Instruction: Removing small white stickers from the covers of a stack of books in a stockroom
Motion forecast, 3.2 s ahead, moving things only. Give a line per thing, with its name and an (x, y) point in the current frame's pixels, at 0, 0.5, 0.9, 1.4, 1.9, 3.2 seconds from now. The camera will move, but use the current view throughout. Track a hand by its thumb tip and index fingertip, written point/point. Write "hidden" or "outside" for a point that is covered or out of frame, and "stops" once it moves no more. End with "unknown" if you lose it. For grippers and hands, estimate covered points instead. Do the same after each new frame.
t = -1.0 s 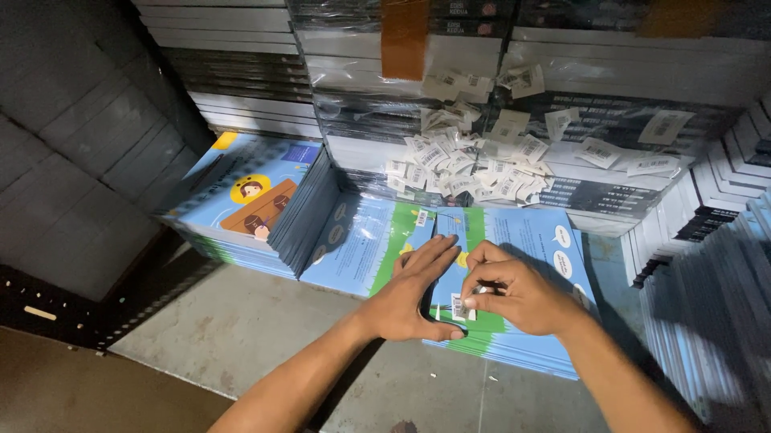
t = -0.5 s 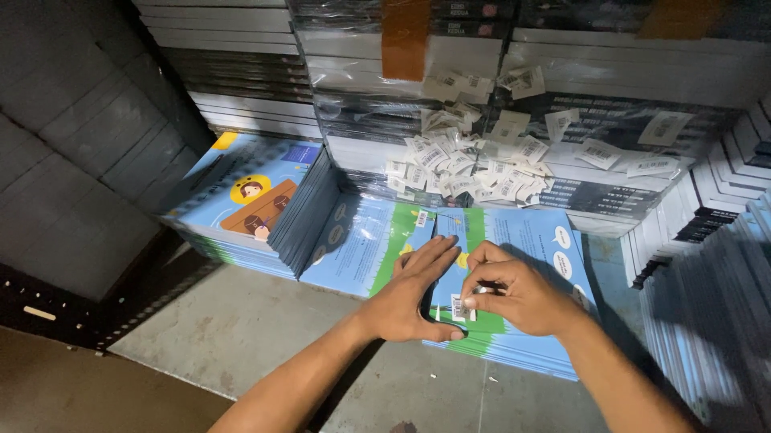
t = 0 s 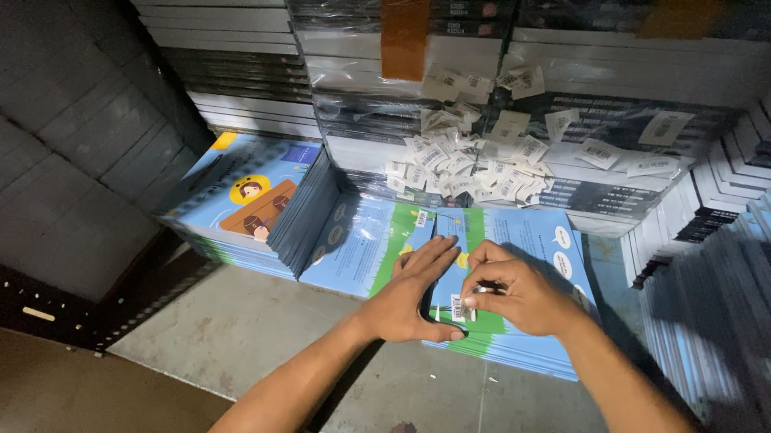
small white barcode sticker: (467, 309) (467, 309) (468, 308) (465, 282) (466, 273) hidden
small thin metal blade tool: (485, 289) (488, 288) (487, 286) (486, 271) (496, 268) (512, 249)
left hand: (461, 341)/(456, 248) (460, 341)/(455, 249) (461, 343)/(455, 247) (461, 343)/(456, 249) (462, 302)/(462, 265) (463, 201)/(445, 208)
right hand: (464, 302)/(469, 302) (464, 300)/(468, 299) (465, 300)/(466, 297) (468, 285)/(459, 271) (470, 273)/(464, 263) (496, 239)/(485, 234)

